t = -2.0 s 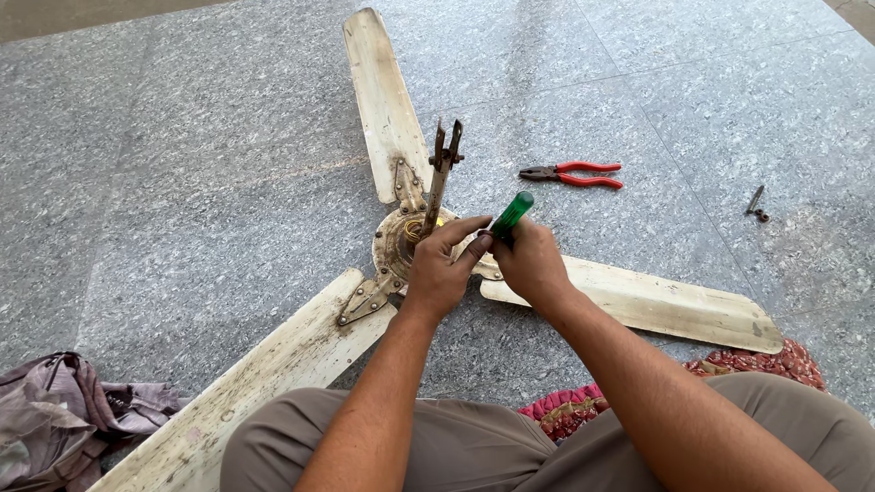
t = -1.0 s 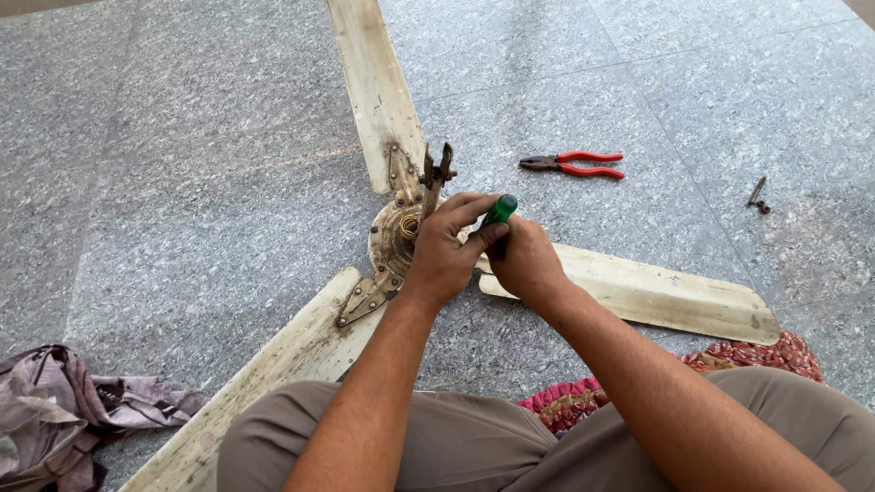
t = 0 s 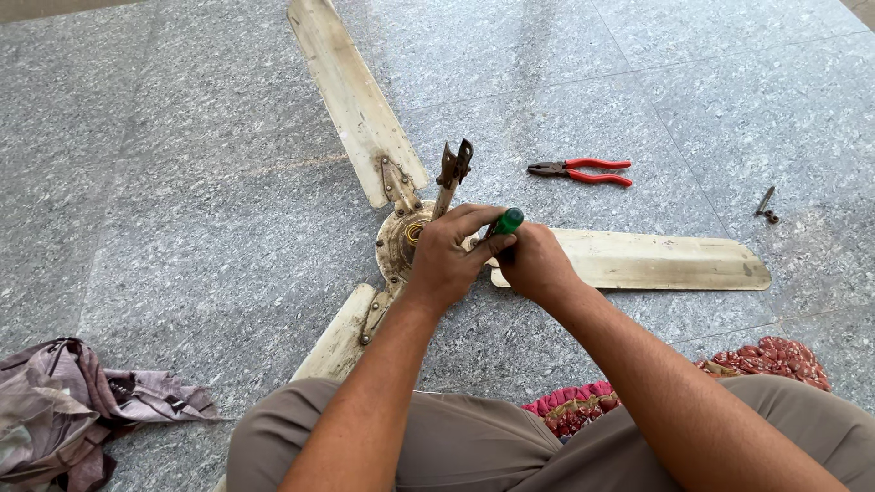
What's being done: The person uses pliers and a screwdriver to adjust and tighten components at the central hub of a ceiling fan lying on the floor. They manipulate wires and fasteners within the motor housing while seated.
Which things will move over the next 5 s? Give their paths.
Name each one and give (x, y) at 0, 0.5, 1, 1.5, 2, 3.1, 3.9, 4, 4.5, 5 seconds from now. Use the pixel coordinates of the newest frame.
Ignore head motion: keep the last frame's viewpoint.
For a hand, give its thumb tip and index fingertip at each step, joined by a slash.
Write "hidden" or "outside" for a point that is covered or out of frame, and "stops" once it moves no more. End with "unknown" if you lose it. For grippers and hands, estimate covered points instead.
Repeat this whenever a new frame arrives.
green-handled screwdriver: (500, 231) (498, 222) (495, 223) (495, 227) (487, 219) (486, 219) (489, 216) (489, 217) (485, 208) (478, 205)
left hand: (513, 237)/(510, 210) (511, 227)/(511, 202) (518, 230)/(512, 204) (520, 236)/(509, 208) (495, 226)/(494, 197) (488, 230)/(486, 202) (490, 226)/(485, 205) (491, 226)/(486, 206) (483, 215)/(479, 191) (473, 209)/(468, 191)
right hand: (498, 243)/(496, 242) (492, 240)/(496, 240) (494, 243)/(500, 247) (496, 244)/(500, 251) (487, 241)/(489, 221) (482, 222)/(477, 191) (487, 221)/(486, 182) (486, 216)/(495, 189) (489, 198)/(481, 168) (477, 197)/(481, 164)

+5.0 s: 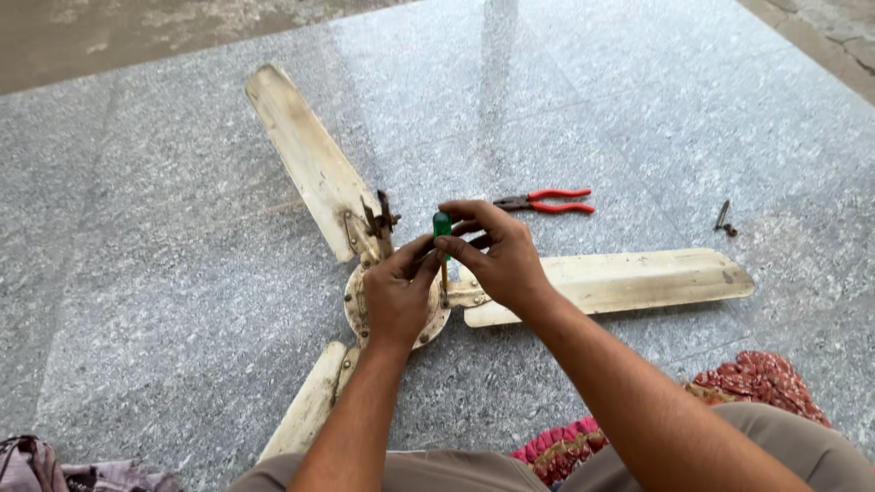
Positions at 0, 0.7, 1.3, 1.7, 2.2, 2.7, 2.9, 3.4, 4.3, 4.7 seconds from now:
right hand: (441, 242)/(442, 209) (442, 236)/(436, 209) (430, 239)/(436, 212) (438, 236)/(424, 214) (432, 240)/(430, 215) (436, 236)/(426, 212) (429, 243)/(426, 215) (438, 238)/(436, 218) stops

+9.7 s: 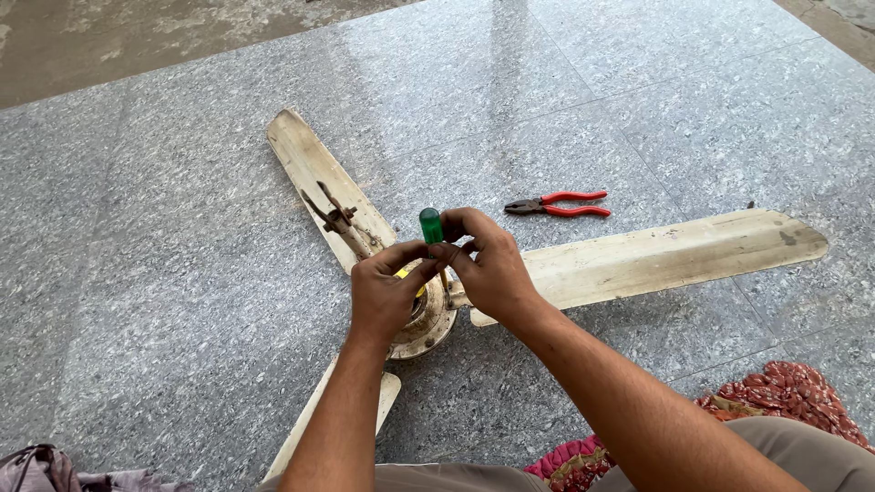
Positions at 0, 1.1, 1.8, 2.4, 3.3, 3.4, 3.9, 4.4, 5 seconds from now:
right hand: (434, 245)/(437, 223) (438, 246)/(430, 226) (451, 247)/(428, 208) (452, 246)/(438, 229) (438, 254)/(443, 235) (441, 255)/(441, 240) (449, 248)/(444, 228) (443, 252)/(442, 236) (441, 251)/(438, 230)

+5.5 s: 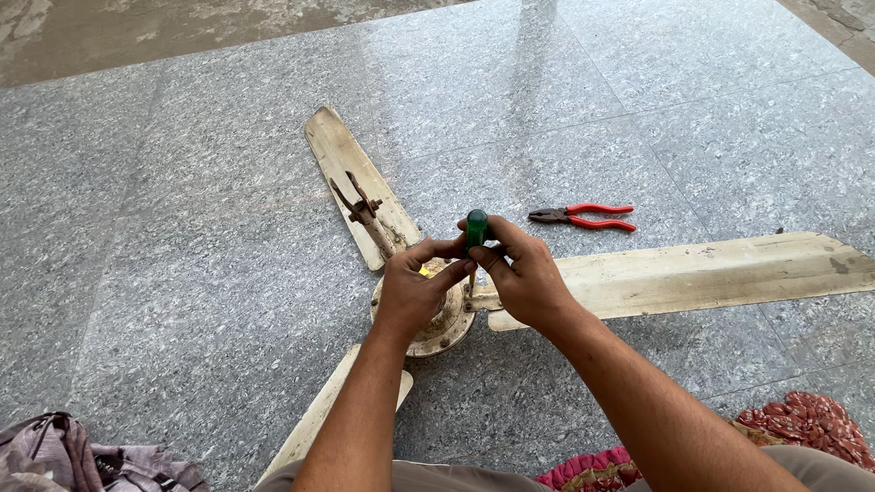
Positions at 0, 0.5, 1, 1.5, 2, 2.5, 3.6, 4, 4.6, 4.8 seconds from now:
right hand: (475, 251)/(463, 229) (477, 250)/(460, 229) (478, 252)/(459, 230) (474, 249)/(463, 233) (453, 265)/(459, 238) (468, 251)/(464, 229) stops

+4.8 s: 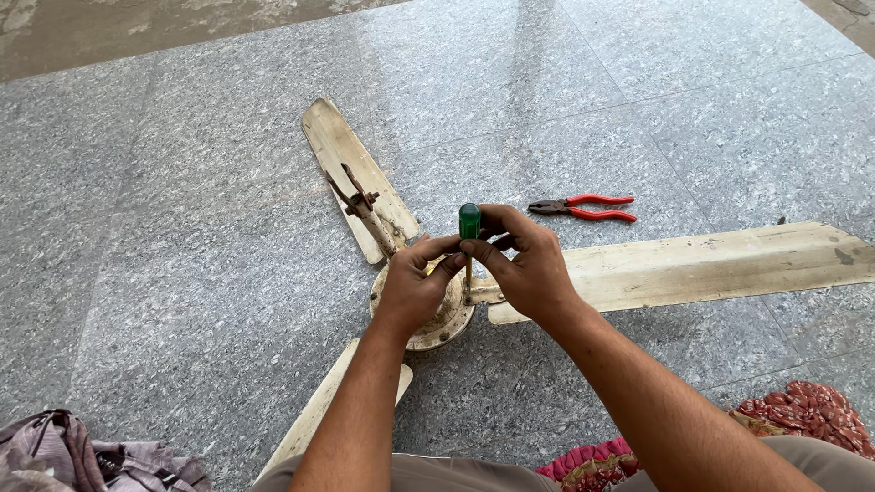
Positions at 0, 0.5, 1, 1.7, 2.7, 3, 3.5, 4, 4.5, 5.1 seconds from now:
left hand: (465, 259)/(470, 243) (468, 265)/(472, 250) (470, 265)/(467, 245) (468, 259)/(467, 238) (472, 262)/(470, 243) (472, 264)/(471, 241) (472, 259)/(473, 238) (471, 261)/(475, 247) (474, 262)/(476, 242) (478, 270)/(481, 254)
right hand: (469, 245)/(472, 217) (470, 251)/(466, 224) (472, 244)/(461, 226) (456, 256)/(463, 221) (457, 250)/(468, 225) (461, 247)/(470, 225) (461, 245)/(475, 229) (460, 248)/(485, 238) (463, 253)/(482, 240) (471, 255)/(457, 235)

